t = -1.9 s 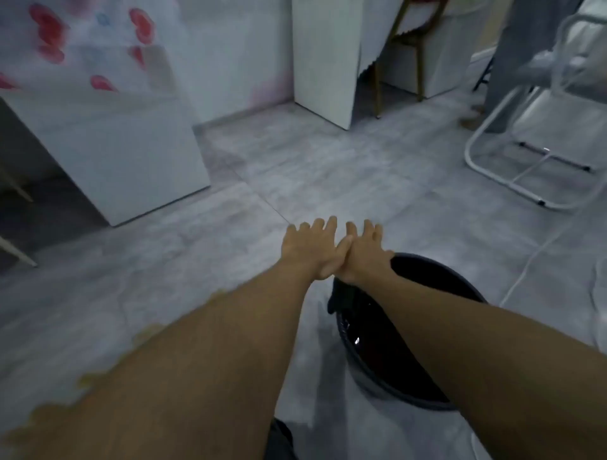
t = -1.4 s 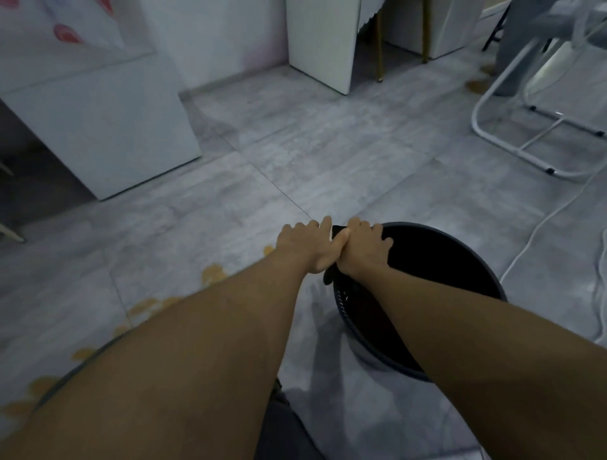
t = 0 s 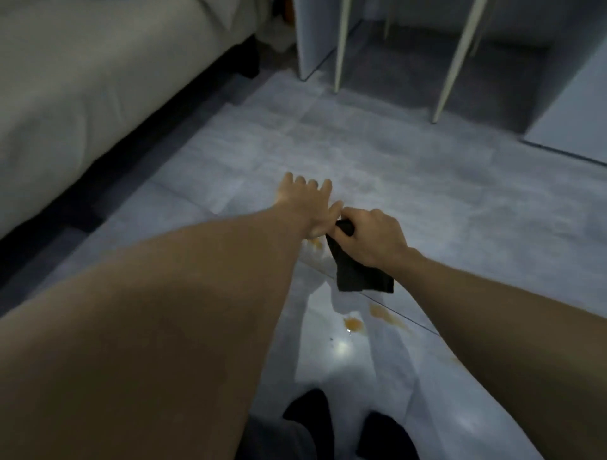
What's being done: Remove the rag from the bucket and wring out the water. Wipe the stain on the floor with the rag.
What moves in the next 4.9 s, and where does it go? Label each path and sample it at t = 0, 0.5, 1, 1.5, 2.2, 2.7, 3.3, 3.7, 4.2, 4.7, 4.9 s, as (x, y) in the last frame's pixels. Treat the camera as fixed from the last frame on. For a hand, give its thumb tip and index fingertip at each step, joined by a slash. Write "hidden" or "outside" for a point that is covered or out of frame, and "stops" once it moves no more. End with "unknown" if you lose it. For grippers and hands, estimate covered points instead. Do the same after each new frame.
dark rag with hanging loop: (360, 268) (336, 235) (340, 274) (353, 290) (378, 268) (400, 317) (429, 258) (457, 350) (479, 285) (510, 350) (535, 404)
left hand: (340, 201)/(325, 176) (325, 235)/(317, 214) (340, 291)/(327, 259) (356, 307)/(337, 272) (381, 288)/(365, 253) (403, 338)/(385, 295) (430, 273)/(417, 240) (448, 356)/(435, 306) (461, 291)/(438, 251) (483, 353)/(471, 303) (504, 404)/(493, 345)
right hand: (328, 222)/(343, 227) (311, 245)/(324, 218) (318, 293)/(327, 258) (329, 307)/(339, 275) (353, 286)/(366, 253) (373, 328)/(385, 298) (401, 272)/(416, 239) (432, 355)/(449, 326) (451, 283)/(469, 263) (476, 345)/(500, 322) (495, 395)/(523, 373)

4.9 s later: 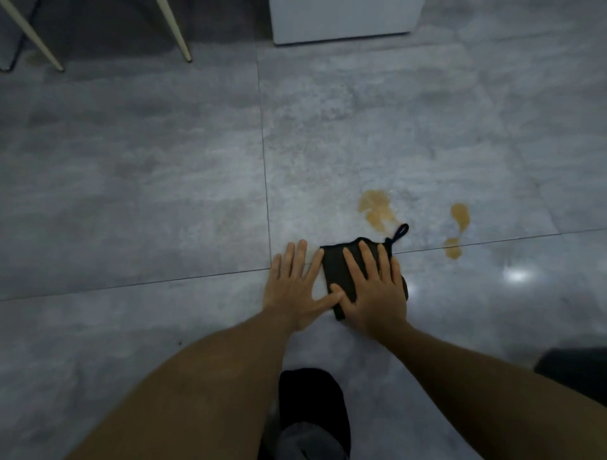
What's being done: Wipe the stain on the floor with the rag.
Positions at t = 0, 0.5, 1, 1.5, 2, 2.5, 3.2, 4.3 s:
dark rag with hanging loop: (360, 273) (369, 194) (412, 257) (452, 225) (486, 215) (478, 259) (248, 270) (256, 237)
left hand: (339, 291)/(318, 247) (350, 204)/(334, 174) (387, 265)/(370, 227) (442, 230)/(419, 197) (474, 225)/(455, 193) (463, 274)/(444, 234) (228, 292)/(204, 260) (244, 253)/(219, 226)
right hand: (337, 286)/(350, 252) (348, 199)/(360, 174) (388, 262)/(406, 235) (424, 227)/(444, 204) (461, 216)/(478, 194) (449, 260)/(469, 237) (219, 288)/(228, 252) (232, 253)/(239, 223)

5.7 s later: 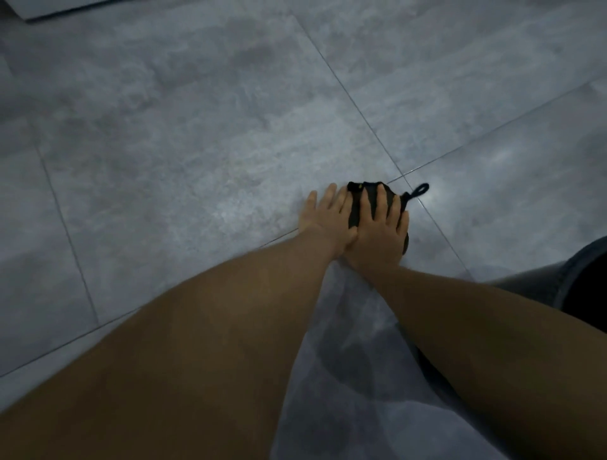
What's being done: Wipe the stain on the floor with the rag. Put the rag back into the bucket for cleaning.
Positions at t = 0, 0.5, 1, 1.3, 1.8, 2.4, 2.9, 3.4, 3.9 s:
dark rag with hanging loop: (376, 212) (311, 262) (137, 319) (113, 333) (92, 329) (593, 292) outside outside (543, 336)
left hand: (355, 224)/(347, 190) (292, 281)/(278, 239) (112, 351)/(95, 314) (74, 341)/(66, 316) (82, 304)/(77, 267) (467, 49)/outside outside/(596, 188) (546, 266)/(558, 174) (547, 246)/(568, 147)
right hand: (345, 227)/(367, 194) (278, 279)/(301, 235) (97, 351)/(111, 300) (94, 342)/(93, 306) (100, 307)/(102, 288) (516, 24)/(474, 73) outside/(591, 235) (604, 209)/(586, 190) (554, 209)/(558, 171)

